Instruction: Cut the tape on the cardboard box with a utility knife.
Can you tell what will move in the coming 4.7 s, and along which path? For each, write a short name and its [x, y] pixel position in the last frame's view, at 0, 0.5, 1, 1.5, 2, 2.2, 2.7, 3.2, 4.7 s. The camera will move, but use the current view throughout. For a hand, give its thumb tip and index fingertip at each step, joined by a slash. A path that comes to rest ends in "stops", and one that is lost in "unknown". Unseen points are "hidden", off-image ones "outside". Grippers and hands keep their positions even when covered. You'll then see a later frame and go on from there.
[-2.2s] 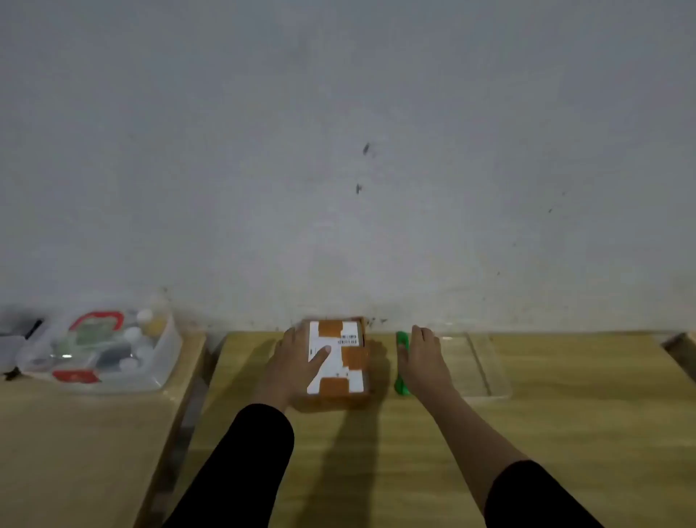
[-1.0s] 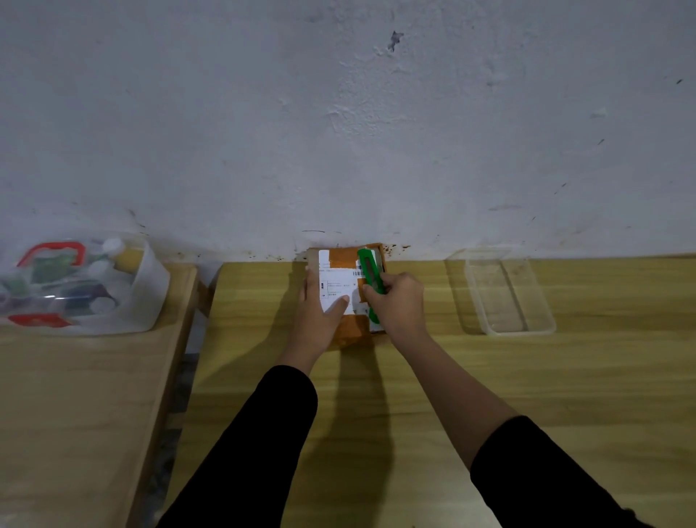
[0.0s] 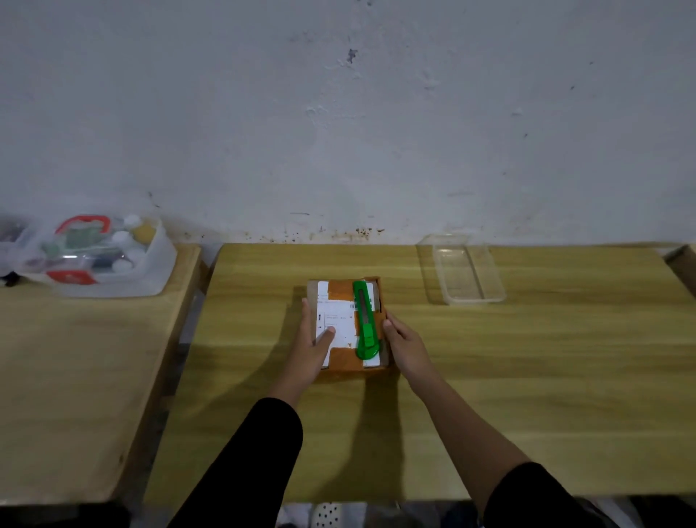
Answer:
cardboard box with orange tape: [347, 326] [358, 372] [357, 351] [345, 327] [339, 318] [339, 314] [337, 311] [335, 311] [339, 316]
green utility knife: [365, 319] [389, 356] [416, 323] [394, 302] [390, 292] [395, 291] [393, 288] [387, 282] [421, 331]
left hand: [336, 325]/[304, 291] [354, 385]/[318, 351] [334, 353]/[315, 324] [321, 310]/[310, 287] [309, 306]/[278, 295] [306, 297]/[278, 283] [304, 302]/[276, 286] [304, 302]/[277, 286] [303, 311]/[280, 296]
right hand: [386, 320]/[379, 309] [388, 372]/[405, 348] [416, 339]/[413, 319] [401, 311]/[395, 294] [398, 299]/[394, 281] [403, 297]/[399, 280] [400, 295]/[395, 280] [396, 289]/[391, 277] [433, 338]/[427, 335]

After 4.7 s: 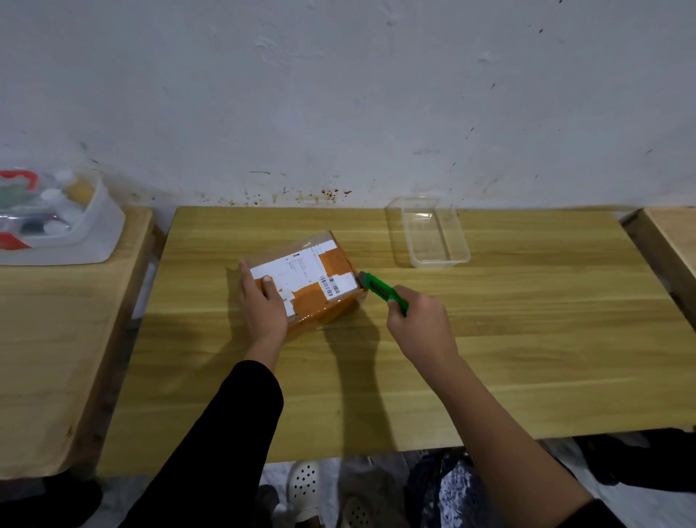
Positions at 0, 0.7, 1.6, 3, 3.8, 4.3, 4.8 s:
cardboard box with orange tape: [304, 281] [308, 280] [329, 299] [325, 299] [328, 301] [330, 304] [315, 266]
green utility knife: [386, 293] [390, 270] [394, 295] [377, 301] [399, 336] [402, 289] [397, 280]
left hand: [264, 276]/[239, 261] [304, 264]/[288, 237] [318, 301]/[283, 277] [313, 302]/[282, 280] [314, 302]/[283, 280] [329, 273]/[330, 241] [296, 264]/[261, 246]
right hand: [397, 299]/[392, 297] [399, 276]/[392, 265] [403, 302]/[395, 291] [385, 308]/[379, 289] [405, 345]/[398, 316] [405, 298]/[406, 277] [401, 289]/[402, 269]

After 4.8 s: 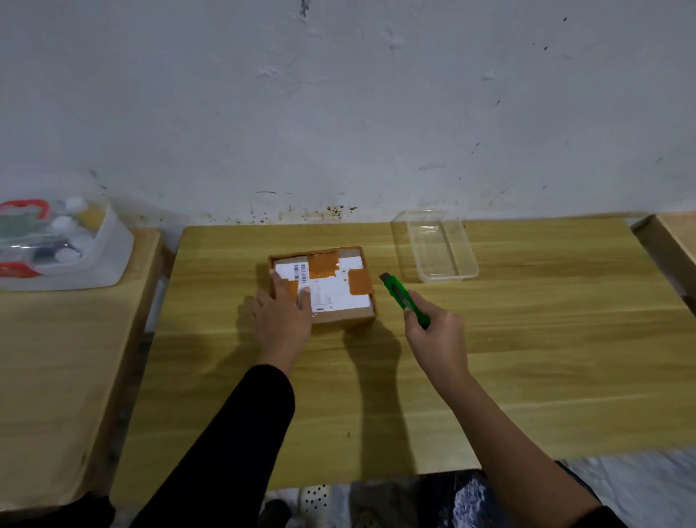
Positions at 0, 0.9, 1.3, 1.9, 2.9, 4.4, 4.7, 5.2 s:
cardboard box with orange tape: [323, 286] [328, 295] [328, 296] [334, 302] [337, 306] [301, 283] [301, 282] [295, 279]
green utility knife: [406, 300] [388, 287] [387, 287] [394, 302] [430, 334] [366, 239] [366, 240] [370, 253]
left hand: [304, 285]/[269, 267] [314, 305]/[274, 286] [313, 304]/[272, 287] [314, 305]/[276, 287] [314, 320]/[278, 302] [256, 256]/[257, 243] [256, 255]/[252, 241] [293, 305]/[256, 288]
right hand: [410, 310]/[411, 288] [392, 294]/[389, 272] [396, 292]/[388, 279] [407, 315]/[400, 297] [428, 342]/[437, 321] [373, 248]/[379, 236] [372, 249]/[379, 235] [299, 228]/[293, 220]

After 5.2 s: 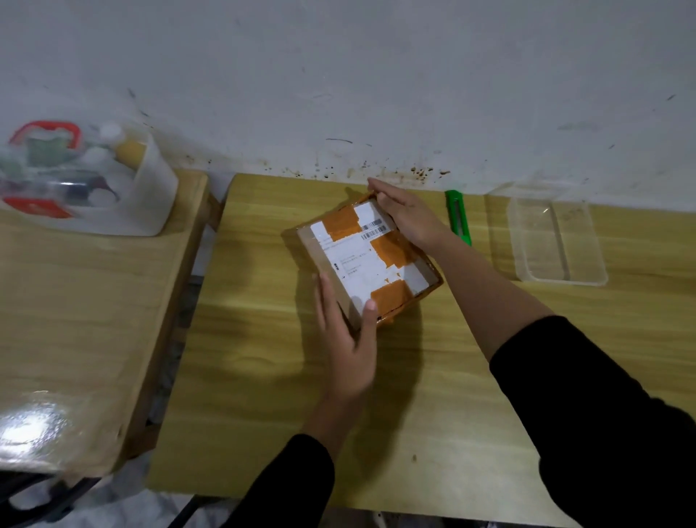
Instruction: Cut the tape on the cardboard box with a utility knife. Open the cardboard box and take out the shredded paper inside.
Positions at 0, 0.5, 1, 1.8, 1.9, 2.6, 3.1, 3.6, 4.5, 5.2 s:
cardboard box with orange tape: [369, 260] [368, 291] [387, 350] [387, 354] [387, 354] [395, 369] [396, 346] [389, 335] [394, 346] [394, 346]
left hand: [370, 300]/[322, 267] [305, 305]/[312, 292] [313, 374]/[306, 347] [309, 369]/[314, 352] [311, 368]/[315, 350] [322, 372]/[316, 345] [355, 280]/[325, 236] [346, 263]/[325, 226] [389, 353]/[381, 295] [387, 385]/[382, 302]
right hand: [379, 194]/[370, 180] [430, 262]/[421, 251] [447, 391]/[470, 388] [426, 410]/[418, 400] [426, 408]/[419, 403] [461, 345]/[454, 346] [457, 208]/[449, 216] [431, 260]/[445, 217] [418, 364]/[421, 303] [393, 388]/[386, 300]

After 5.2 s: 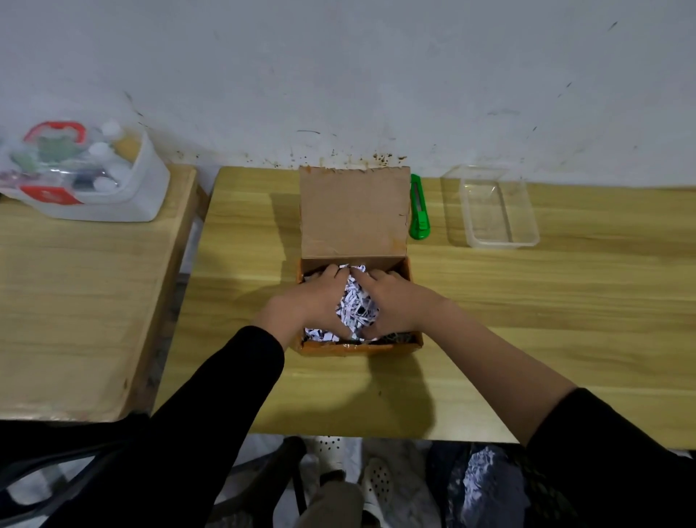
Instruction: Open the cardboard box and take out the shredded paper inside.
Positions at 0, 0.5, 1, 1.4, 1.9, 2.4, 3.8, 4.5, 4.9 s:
large bunch of shredded paper: [356, 304] [356, 305] [355, 305] [357, 303] [362, 287] [488, 249] [579, 319] stops
small bunch of paper scraps: hidden hidden hidden hidden hidden [378, 334] [378, 334] [378, 334] [343, 335]
left hand: [353, 333]/[349, 267] [357, 338]/[352, 265] [355, 338]/[349, 281] [353, 336]/[351, 271] [357, 324]/[357, 238] [486, 292]/[503, 200] [564, 315]/[566, 286] [310, 280]/[301, 252] [305, 280]/[299, 254]
right hand: [359, 335]/[352, 264] [363, 335]/[354, 265] [356, 335]/[354, 268] [355, 331]/[358, 264] [356, 324]/[365, 243] [491, 286]/[514, 195] [610, 325]/[608, 302] [394, 312]/[378, 297] [378, 336]/[370, 333]

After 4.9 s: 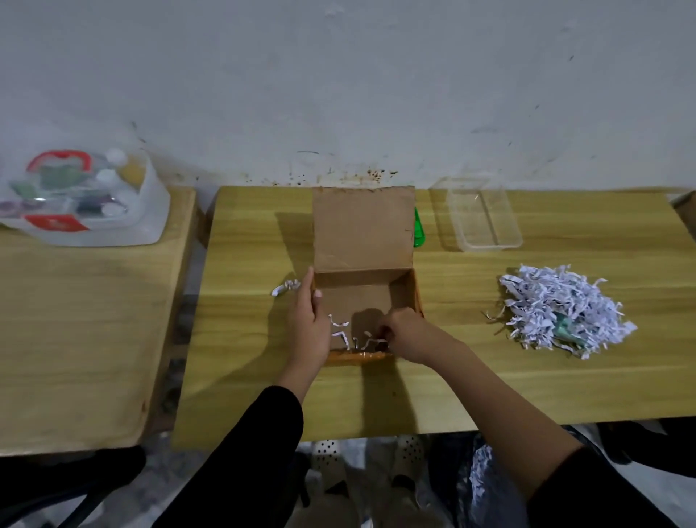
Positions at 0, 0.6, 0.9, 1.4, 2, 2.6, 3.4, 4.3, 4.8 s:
small bunch of paper scraps: [359, 340] [359, 336] [357, 336] [353, 334] [342, 338] [346, 339] [339, 334] [327, 320] [328, 326]
right hand: [388, 339]/[379, 336] [399, 320]/[376, 310] [389, 328]/[368, 318] [394, 321]/[378, 317] [398, 313]/[376, 311] [366, 317]/[348, 311] [374, 339]/[361, 344] [321, 345]/[315, 294] [326, 336]/[320, 324]

